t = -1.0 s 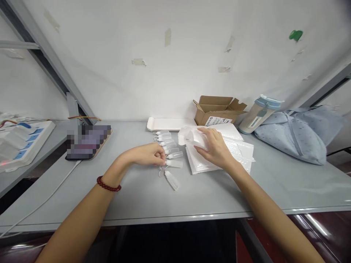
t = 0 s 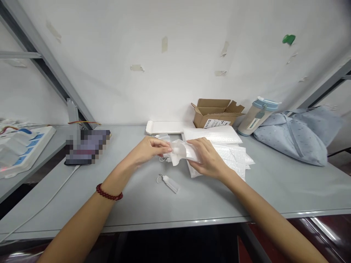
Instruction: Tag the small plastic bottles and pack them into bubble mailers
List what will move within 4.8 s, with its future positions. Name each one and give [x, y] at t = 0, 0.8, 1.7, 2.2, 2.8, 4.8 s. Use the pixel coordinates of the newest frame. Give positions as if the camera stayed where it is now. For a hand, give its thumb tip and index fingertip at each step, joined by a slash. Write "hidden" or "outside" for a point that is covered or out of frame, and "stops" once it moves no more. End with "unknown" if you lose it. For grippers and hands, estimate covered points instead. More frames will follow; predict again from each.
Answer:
white bubble mailer: [193, 151] [192, 146] [202, 138] [231, 146] [224, 147] [222, 154]
left hand: [174, 150]/[174, 152] [173, 143]/[173, 146] [171, 137]/[174, 137] [175, 141]/[179, 146] [186, 151]/[190, 150] [195, 166]/[200, 148]
right hand: [190, 158]/[186, 144] [191, 159]/[190, 136] [209, 140]/[207, 126] [221, 140]/[226, 123] [206, 148]/[235, 124] [212, 138]/[206, 135]

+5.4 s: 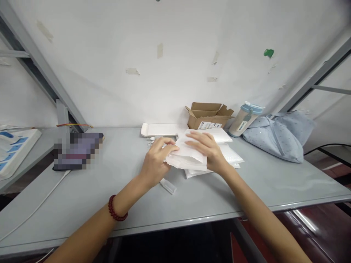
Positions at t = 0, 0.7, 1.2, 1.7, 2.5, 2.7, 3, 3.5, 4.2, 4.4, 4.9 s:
white bubble mailer: [188, 154] [204, 150] [203, 136] [211, 150] [214, 148] [212, 151] [212, 151] [212, 151] [212, 151] [212, 151] hidden
white bubble mailer: [162, 130] [162, 130] [162, 130] [162, 130] [162, 130] [162, 130] [166, 128] [166, 123] [191, 138] [192, 137] [202, 151]
left hand: [172, 152]/[180, 150] [176, 157]/[187, 154] [172, 142]/[168, 139] [191, 160]/[190, 165] [169, 137]/[166, 141] [163, 134]/[164, 133] [164, 134]/[164, 136] [160, 123]/[158, 125] [173, 145]/[172, 148] [158, 133]/[158, 134] [180, 154]/[175, 155]
right hand: [192, 152]/[185, 142] [185, 154]/[182, 150] [212, 133]/[206, 129] [213, 135]/[208, 136] [207, 138]/[202, 140] [205, 139]/[199, 139] [204, 139]/[198, 142] [203, 139]/[199, 141] [203, 142]/[196, 146] [205, 142]/[197, 145] [182, 167]/[179, 140]

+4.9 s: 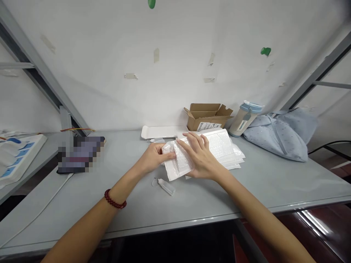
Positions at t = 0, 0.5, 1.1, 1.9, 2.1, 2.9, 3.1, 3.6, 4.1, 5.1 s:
white bubble mailer: [199, 152] [205, 148] [206, 148] [206, 151] [205, 150] [204, 145] [203, 146] [206, 150] [205, 149] [195, 153]
small clear plastic bottle with ring: [166, 187] [166, 187] [163, 142] hidden hidden hidden hidden hidden hidden hidden
small clear plastic bottle with ring: [169, 161] [169, 161] [169, 161] [169, 161] [169, 161] [170, 161] [169, 164] [154, 131] [153, 132] [179, 146]
left hand: [178, 155]/[173, 157] [167, 173]/[170, 171] [165, 143]/[166, 139] [171, 143]/[175, 140] [169, 144]/[170, 143] [173, 166]/[175, 162] [171, 166]/[176, 158] [152, 129]/[147, 125] [154, 133]/[150, 126] [177, 150]/[178, 143]
right hand: [181, 169]/[177, 142] [194, 148]/[192, 134] [194, 148]/[193, 134] [191, 151]/[189, 137] [191, 151]/[189, 137] [196, 144]/[202, 125] [196, 144]/[202, 125] [195, 147]/[196, 129] [195, 147]/[196, 130] [191, 150]/[192, 135]

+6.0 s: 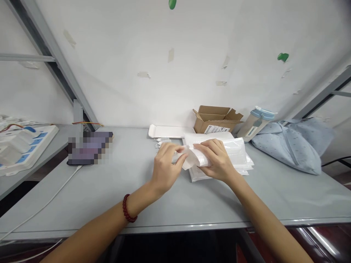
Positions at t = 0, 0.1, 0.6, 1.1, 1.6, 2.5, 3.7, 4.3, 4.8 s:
white bubble mailer: [214, 153] [215, 153] [209, 149] [216, 151] [223, 153] [228, 150] [216, 141] [219, 145] [219, 145]
left hand: [185, 152]/[184, 150] [187, 154]/[183, 147] [182, 149]/[181, 150] [186, 145]/[182, 161] [190, 160]/[193, 152] [189, 156]/[191, 158] [186, 135]/[183, 143] [157, 136]/[161, 136] [155, 134]/[158, 137]
right hand: [198, 159]/[193, 147] [197, 161]/[192, 149] [200, 158]/[186, 149] [198, 157]/[187, 153] [200, 158]/[192, 159] [199, 157]/[205, 153] [204, 144]/[204, 141] [196, 150]/[199, 144] [195, 151]/[198, 147]

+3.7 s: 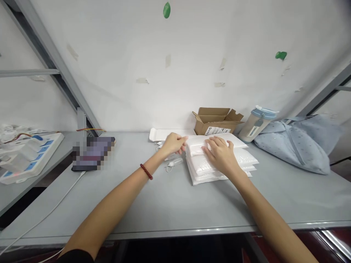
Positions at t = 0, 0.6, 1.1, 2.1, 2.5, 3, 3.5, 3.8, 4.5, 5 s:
white bubble mailer: [171, 134] [171, 134] [170, 135] [174, 127] [200, 142] [206, 138] [197, 165] [198, 162] [220, 154] [219, 156]
small clear plastic bottle with ring: [175, 162] [175, 162] [175, 162] [175, 162] [175, 162] [175, 162] [175, 161] [174, 160] [172, 159] [167, 144]
left hand: [186, 138]/[184, 146] [158, 140]/[161, 139] [156, 138]/[159, 141] [147, 131]/[149, 132] [171, 149]/[176, 152] [160, 131]/[166, 131] [184, 159]/[180, 160] [180, 152]/[176, 158] [166, 162]/[162, 166] [159, 143]/[153, 150]
right hand: [204, 147]/[204, 144] [196, 153]/[199, 146] [195, 153]/[198, 150] [197, 151]/[199, 140] [207, 149]/[198, 144] [210, 146]/[203, 144] [187, 177]/[185, 146] [189, 173]/[188, 144] [199, 159]/[195, 142] [196, 160]/[193, 145]

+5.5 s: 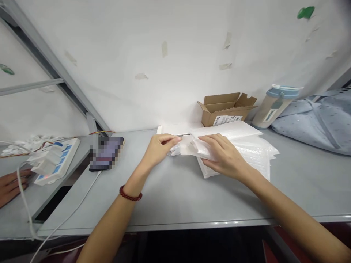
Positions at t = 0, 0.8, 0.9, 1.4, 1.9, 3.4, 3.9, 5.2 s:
white bubble mailer: [218, 152] [224, 151] [224, 152] [219, 158] [209, 150] [220, 142] [221, 142] [224, 142]
small clear plastic bottle with ring: [175, 147] [170, 138] [171, 142] [191, 152] hidden hidden hidden hidden
left hand: [180, 141]/[182, 146] [163, 141]/[162, 146] [165, 142]/[164, 146] [188, 155]/[190, 158] [183, 145]/[182, 148] [187, 151]/[195, 145] [188, 151]/[196, 146] [201, 151]/[203, 148]
right hand: [203, 157]/[197, 140] [204, 153]/[200, 137] [204, 153]/[200, 138] [202, 161]/[194, 149] [204, 158]/[199, 138] [209, 147]/[198, 146] [210, 148]/[198, 148] [195, 159]/[193, 146]

